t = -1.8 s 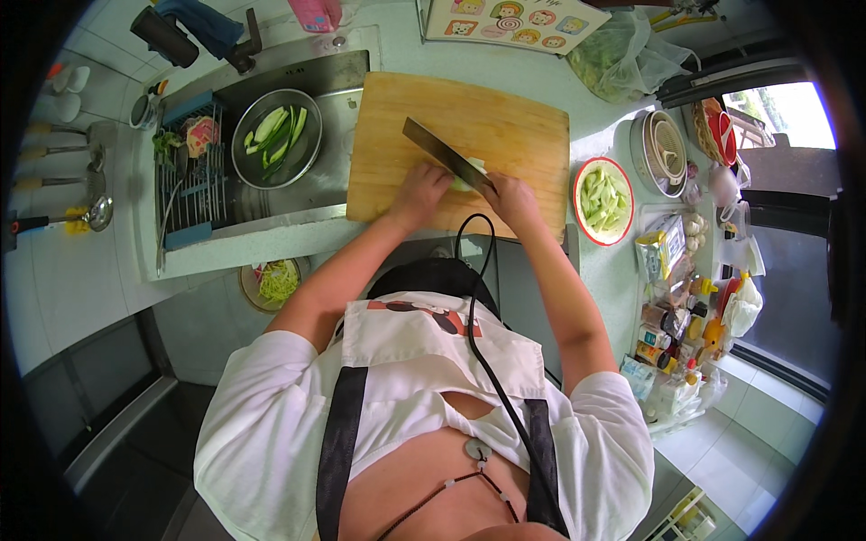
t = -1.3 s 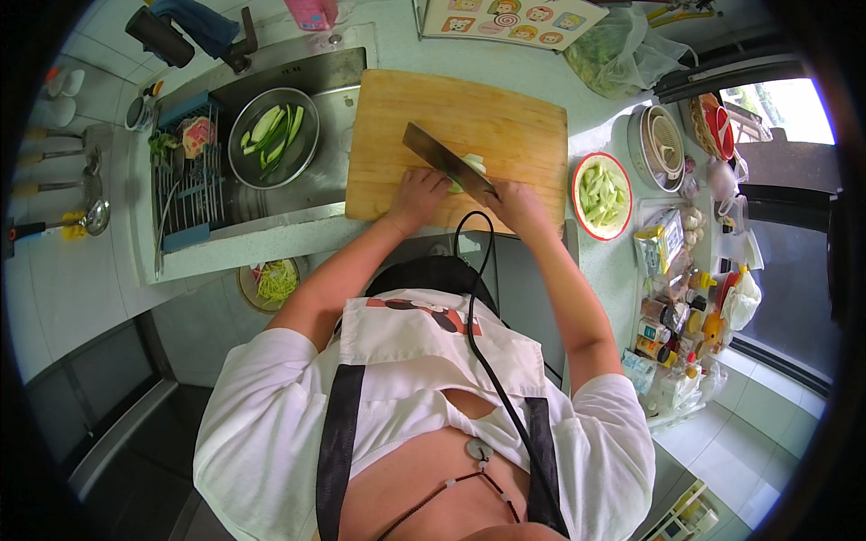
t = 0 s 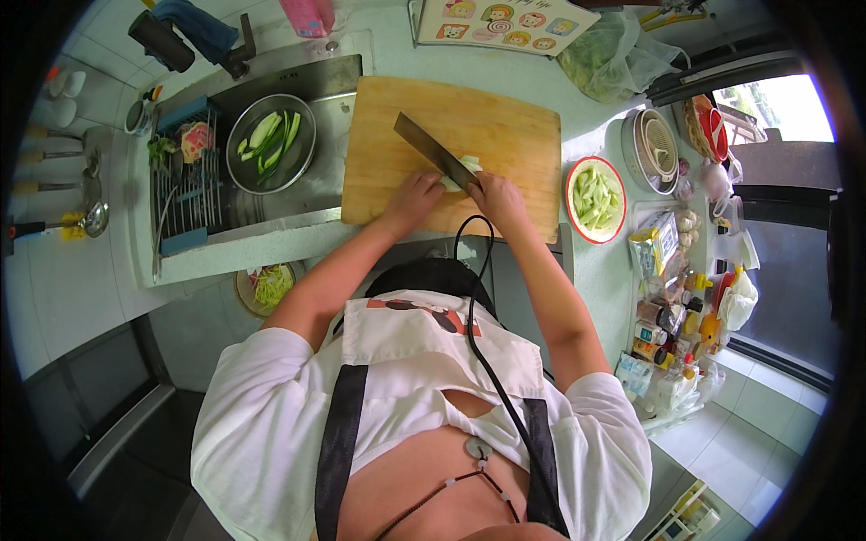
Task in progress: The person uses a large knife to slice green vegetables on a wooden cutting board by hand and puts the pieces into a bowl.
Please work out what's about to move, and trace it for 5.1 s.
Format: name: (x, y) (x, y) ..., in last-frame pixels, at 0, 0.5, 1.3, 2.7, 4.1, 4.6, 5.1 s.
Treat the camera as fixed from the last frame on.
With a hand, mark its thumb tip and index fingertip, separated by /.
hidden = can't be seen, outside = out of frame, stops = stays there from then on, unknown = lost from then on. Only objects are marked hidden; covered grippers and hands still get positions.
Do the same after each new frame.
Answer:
cleaver with wooden handle: (444, 158) (455, 173) (459, 151) (439, 162) (529, 164) (613, 224) (614, 222)
pale cucumber piece: (457, 176) (461, 175) (462, 169) (470, 163) (526, 160) (600, 190) hidden
left hand: (435, 200)/(443, 188) (435, 202)/(445, 192) (442, 183)/(453, 171) (434, 199)/(440, 193) (535, 171)/(532, 147) (600, 199)/(601, 179) (606, 211)/(621, 199)
right hand: (469, 185)/(478, 184) (488, 202)/(492, 198) (487, 185)/(495, 182) (464, 193)/(471, 187) (526, 199)/(523, 198) (603, 241)/(603, 241) (605, 242)/(605, 243)

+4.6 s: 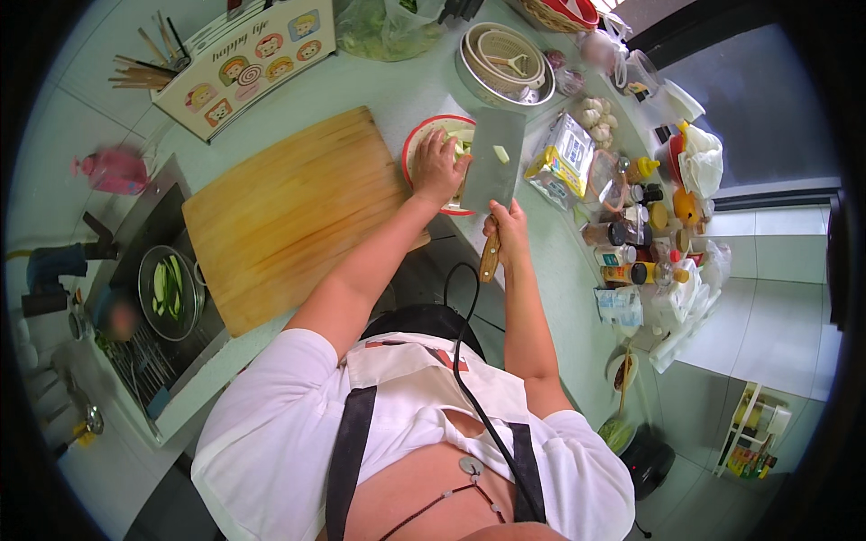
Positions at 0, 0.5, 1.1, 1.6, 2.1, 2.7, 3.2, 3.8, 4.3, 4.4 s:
cleaver with wooden handle: (492, 176) (494, 172) (510, 169) (458, 161) (297, 216) (291, 250) (294, 242) (300, 226) (336, 220) (346, 217)
dark green cucumber strip: hidden hidden hidden hidden hidden hidden hidden hidden (196, 258) (256, 233)
long light green cucumber strip: hidden hidden hidden hidden hidden hidden hidden hidden (188, 244) (244, 227)
left hand: (466, 157)/(455, 136) (475, 168)/(482, 145) (447, 163)/(447, 141) (304, 211)/(306, 201) (200, 300)/(195, 295) (218, 287)/(208, 276) (177, 288)/(178, 288) (168, 316)/(170, 313) (200, 281)/(195, 273) (245, 257)/(240, 244)
right hand: (491, 201)/(492, 200) (495, 199)/(497, 200) (511, 205)/(514, 195) (466, 194)/(473, 185) (316, 236)/(316, 232) (310, 277)/(310, 276) (312, 269)/(310, 264) (323, 254)/(321, 250) (358, 249)/(356, 248) (368, 248)/(366, 245)

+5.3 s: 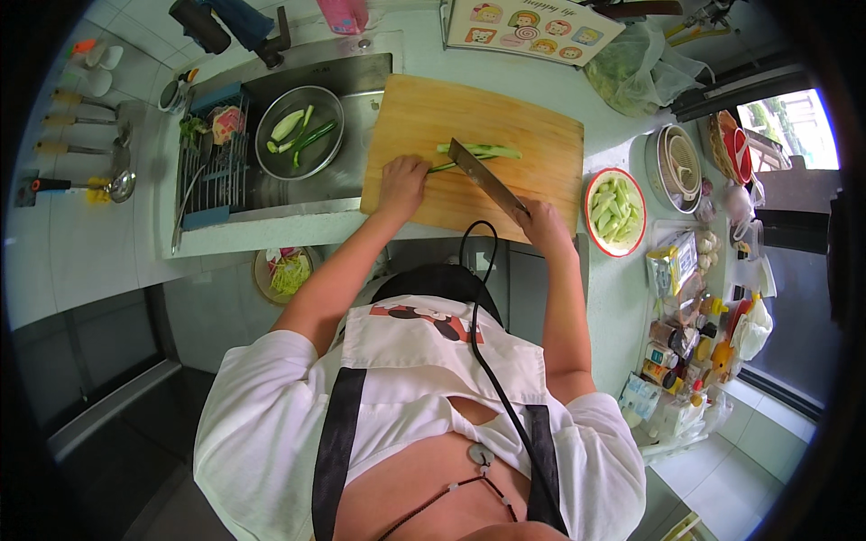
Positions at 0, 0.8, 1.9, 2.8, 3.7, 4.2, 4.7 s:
cleaver with wooden handle: (492, 187) (548, 197) (538, 195) (506, 176) (547, 190) (524, 190) (548, 193)
dark green cucumber strip: (452, 164) (487, 167) (500, 178) (482, 173) (489, 174) (502, 177) (561, 190)
long light green cucumber strip: (480, 150) (478, 144) (478, 126) stops
left hand: (423, 180)/(429, 165) (474, 173)/(481, 161) (482, 180)/(487, 164) (465, 175)/(469, 164) (468, 178)/(470, 157) (497, 183)/(496, 154) (538, 186)/(541, 158)
right hand: (515, 211)/(516, 200) (562, 233)/(562, 226) (561, 225)/(560, 214) (531, 208)/(529, 197) (555, 214)/(552, 220) (532, 210)/(532, 213) (549, 216)/(549, 221)

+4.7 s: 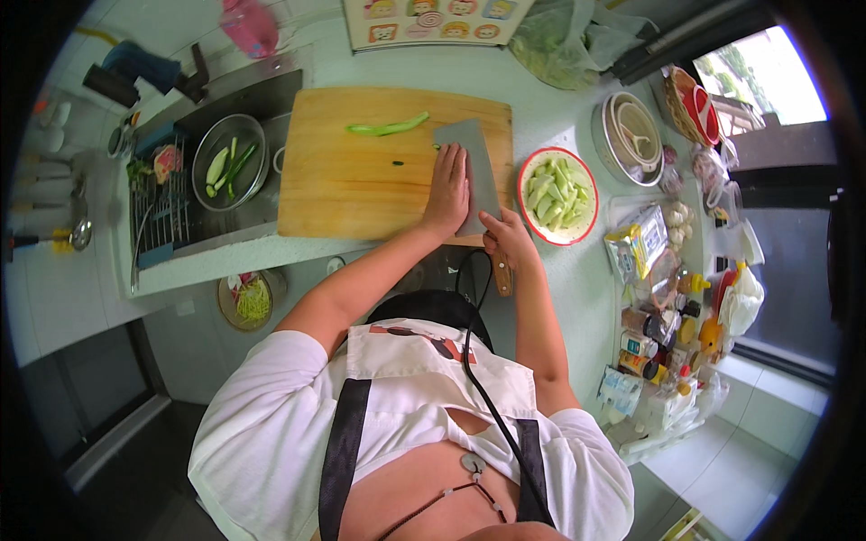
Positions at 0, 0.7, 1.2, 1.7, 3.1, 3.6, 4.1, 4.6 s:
cleaver with wooden handle: (476, 187) (578, 223) (577, 219) (521, 205) (478, 198) (492, 183) (570, 231) (575, 258)
dark green cucumber strip: (489, 182) (579, 193) (550, 196) (550, 196) (550, 196) (550, 196) hidden hidden
left hand: (465, 180)/(462, 150) (571, 205)/(584, 182) (547, 181)/(554, 171) (446, 203)/(459, 195) (441, 192)/(446, 188) (436, 193)/(442, 191) (500, 196)/(503, 185) (535, 204)/(535, 182)
right hand: (480, 212)/(482, 217) (571, 246)/(569, 252) (571, 241)/(566, 243) (532, 242)/(532, 239) (505, 228)/(506, 221) (504, 215)/(504, 218) (563, 255)/(560, 263) (566, 283)/(561, 289)

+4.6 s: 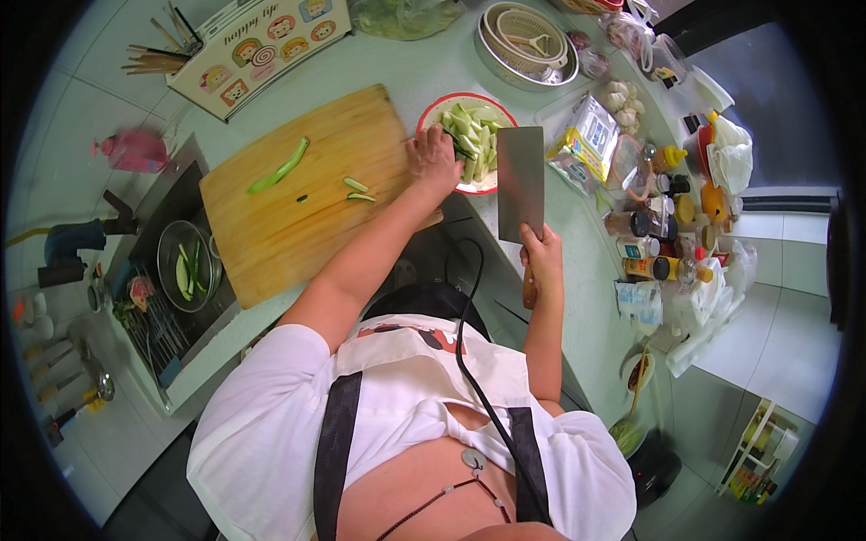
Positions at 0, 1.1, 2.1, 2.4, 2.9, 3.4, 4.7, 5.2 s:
cleaver with wooden handle: (521, 195) (397, 188) (359, 199) (351, 198) (368, 174) (416, 173) (445, 165) (515, 166)
short cucumber sticks: (357, 191) (358, 206) (357, 212) (358, 210) (353, 212) (359, 196) (424, 155) (460, 157)
left hand: (458, 160)/(447, 140) (350, 223)/(349, 214) (349, 218)/(347, 214) (349, 218)/(348, 215) (344, 223)/(341, 212) (303, 195)/(298, 179) (419, 162)/(414, 142) (411, 157)/(419, 141)
right hand: (523, 224)/(521, 232) (435, 217)/(438, 213) (394, 214)/(399, 208) (384, 215)/(391, 207) (389, 194)/(396, 199) (430, 192)/(434, 195) (458, 189)/(461, 195) (518, 194)/(517, 201)

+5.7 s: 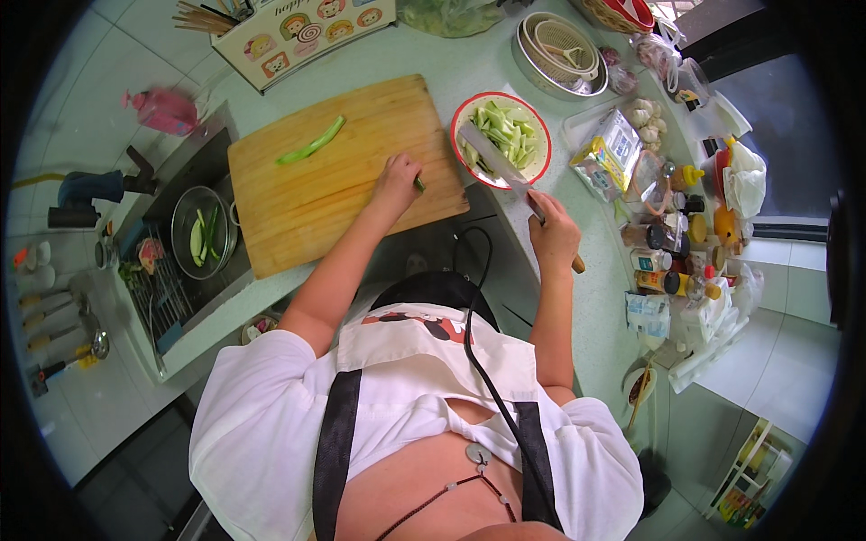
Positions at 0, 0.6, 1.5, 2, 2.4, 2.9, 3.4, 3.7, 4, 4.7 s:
cleaver with wooden handle: (501, 166) (532, 174) (455, 160) (392, 181) (388, 178) (356, 178) (380, 175) (383, 183) (365, 181) (373, 169)
long light green cucumber strip: (314, 145) (314, 145) (328, 162) (341, 194) (342, 192) (340, 194) (338, 200) (338, 200) (337, 201) (352, 188)
left hand: (415, 183)/(417, 176) (451, 164)/(444, 155) (349, 166)/(348, 152) (360, 197)/(362, 185) (359, 198)/(363, 186) (362, 201)/(365, 190) (356, 205)/(358, 194) (357, 206)/(361, 195) (360, 206)/(361, 198) (353, 196)/(355, 178)
right hand: (537, 217)/(533, 194) (549, 224)/(550, 204) (491, 199)/(486, 180) (437, 195)/(431, 184) (435, 180)/(431, 171) (398, 183)/(399, 174) (420, 187)/(421, 180) (426, 188)/(431, 182) (402, 189)/(411, 184) (411, 180)/(415, 175)

